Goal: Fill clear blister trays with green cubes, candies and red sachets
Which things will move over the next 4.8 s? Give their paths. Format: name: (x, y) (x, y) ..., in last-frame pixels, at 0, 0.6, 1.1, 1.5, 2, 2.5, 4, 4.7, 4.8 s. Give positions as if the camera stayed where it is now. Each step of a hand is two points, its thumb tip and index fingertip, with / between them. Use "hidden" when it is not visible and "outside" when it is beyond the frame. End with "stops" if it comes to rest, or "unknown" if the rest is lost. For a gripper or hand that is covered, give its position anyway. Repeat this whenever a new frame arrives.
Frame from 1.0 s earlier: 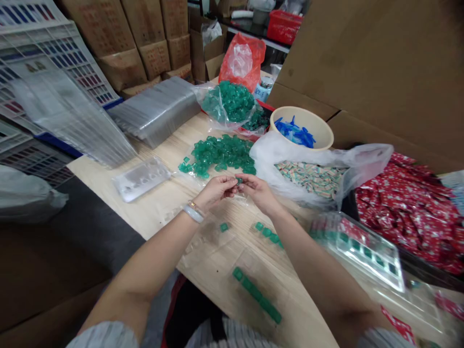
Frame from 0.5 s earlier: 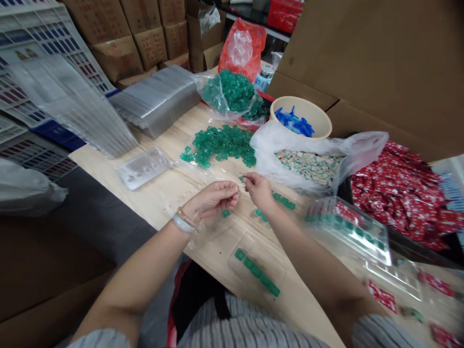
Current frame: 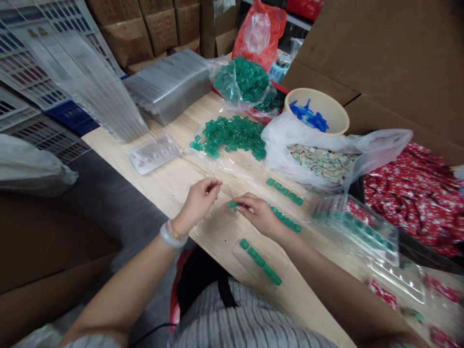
left hand: (220, 187)/(222, 184) (216, 208)/(224, 204) (233, 209)/(231, 212) (234, 211)/(229, 212) (230, 208)/(229, 212) (223, 205)/(222, 205) (235, 132)/(228, 122) (227, 141)/(229, 142) (228, 144)/(229, 141)
right hand: (238, 207)/(232, 201) (232, 208)/(227, 200) (234, 210)/(230, 205) (238, 209)/(236, 207) (239, 211)/(242, 213) (233, 208)/(228, 205) (280, 78)/(280, 72) unknown

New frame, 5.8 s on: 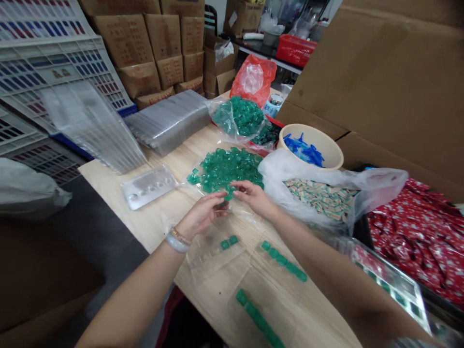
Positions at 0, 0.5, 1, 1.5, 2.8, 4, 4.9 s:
green translucent cube: (232, 189) (227, 232) (216, 251) hidden hidden (222, 251) (222, 251)
green translucent cube: (220, 206) (207, 230) (193, 257) (205, 258) (213, 256) stops
left hand: (226, 199)/(229, 195) (228, 232)/(222, 236) (200, 262)/(202, 251) (208, 266)/(209, 251) (196, 269)/(200, 253) (219, 197)/(220, 194) (217, 209)/(220, 207)
right hand: (234, 192)/(230, 186) (228, 235)/(223, 233) (219, 256)/(217, 255) (211, 259)/(210, 255) (214, 259)/(211, 253) (229, 200)/(227, 198) (220, 214)/(221, 204)

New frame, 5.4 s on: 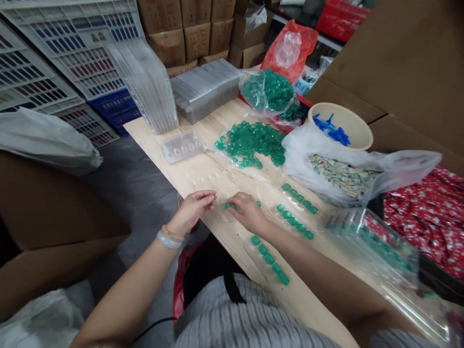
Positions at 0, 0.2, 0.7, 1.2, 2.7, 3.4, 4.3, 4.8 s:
green translucent cube: hidden (212, 205) (223, 193) (225, 170) stops
green translucent cube: hidden hidden hidden hidden (242, 150) (230, 164) (220, 171) (220, 174)
left hand: (217, 196)/(217, 192) (214, 205)/(216, 199) (228, 195)/(226, 193) (214, 176)/(219, 171) (242, 150)/(244, 148) (226, 165)/(228, 158) (207, 178)/(212, 173) (213, 169)/(213, 162)
right hand: (230, 206)/(227, 203) (226, 211)/(223, 208) (227, 194)/(223, 190) (228, 171)/(226, 170) (244, 144)/(242, 149) (230, 164)/(229, 163) (219, 173)/(220, 173) (223, 167)/(222, 158)

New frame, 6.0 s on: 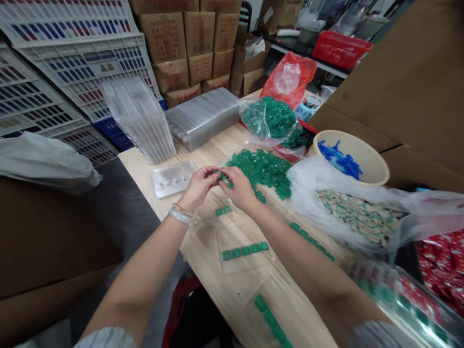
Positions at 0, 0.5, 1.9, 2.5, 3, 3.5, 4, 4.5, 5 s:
green translucent cube: (224, 178) (228, 196) (218, 240) (207, 217) (211, 217) (212, 219) (211, 224) (210, 224) (211, 216)
green translucent cube: (218, 194) (219, 212) hidden hidden hidden hidden hidden hidden hidden
left hand: (221, 174)/(220, 169) (226, 205)/(229, 199) (219, 237)/(222, 242) (197, 226)/(200, 219) (198, 226)/(201, 219) (207, 221)/(209, 222) (210, 229)/(211, 230) (208, 226)/(209, 231) (202, 221)/(206, 220)
right hand: (222, 181)/(217, 171) (229, 200)/(224, 190) (218, 240)/(217, 235) (210, 220)/(210, 218) (211, 220)/(208, 216) (209, 226)/(207, 219) (211, 228)/(217, 223) (211, 226)/(209, 224) (213, 217)/(215, 215)

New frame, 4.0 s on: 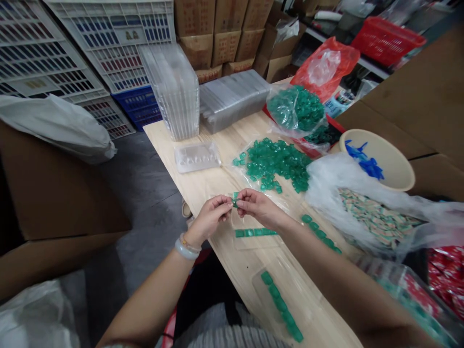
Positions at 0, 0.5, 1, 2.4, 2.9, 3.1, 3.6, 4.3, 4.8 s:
green translucent cube: hidden hidden hidden (229, 216) (221, 198) (225, 198) stops
green translucent cube: hidden hidden hidden hidden hidden hidden (251, 158) (238, 181) (210, 203)
left hand: (235, 204)/(233, 205) (232, 201)/(231, 207) (222, 198)/(225, 198) (228, 214)/(229, 218) (210, 201)/(215, 195) (214, 188)/(217, 181) (238, 162)/(242, 160) (239, 177)/(236, 185) (205, 206)/(209, 195)
right hand: (237, 203)/(240, 200) (234, 203)/(231, 201) (232, 197)/(232, 196) (231, 220)/(229, 213) (221, 203)/(221, 200) (226, 195)/(226, 184) (249, 164)/(246, 160) (239, 183)/(237, 178) (219, 203)/(212, 200)

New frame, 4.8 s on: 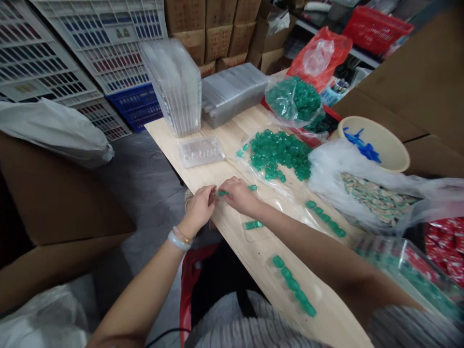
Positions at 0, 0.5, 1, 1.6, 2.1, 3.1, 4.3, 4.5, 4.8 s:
clear blister tray for green cubes: (261, 226) (261, 226) (261, 226) (261, 226) (261, 226) (243, 241) (413, 330) outside outside
clear blister tray with five green cubes: (292, 285) (292, 285) (292, 285) (292, 285) (292, 285) (303, 311) outside outside hidden
green translucent cube: (274, 220) (274, 220) (274, 220) (274, 220) (274, 220) hidden (446, 340) (457, 347) outside
green translucent cube: (266, 222) (266, 222) (266, 222) (266, 222) (266, 222) hidden (430, 342) outside outside
green translucent cube: (257, 224) (257, 224) (257, 224) (257, 224) (257, 224) hidden outside outside outside
green translucent cube: (249, 225) (249, 225) (249, 225) (249, 225) (249, 225) hidden outside outside hidden
green translucent cube: (222, 193) (228, 187) (227, 184) (223, 190) (228, 193) (240, 199) hidden hidden hidden
left hand: (215, 199)/(218, 188) (223, 189)/(224, 187) (227, 184)/(227, 189) (220, 196)/(222, 191) (234, 206)/(234, 186) (245, 264)/(272, 263) outside outside outside
right hand: (228, 195)/(220, 193) (231, 190)/(223, 185) (228, 188)/(226, 182) (227, 194)/(224, 191) (287, 198)/(287, 200) (288, 319)/(289, 282) outside outside outside

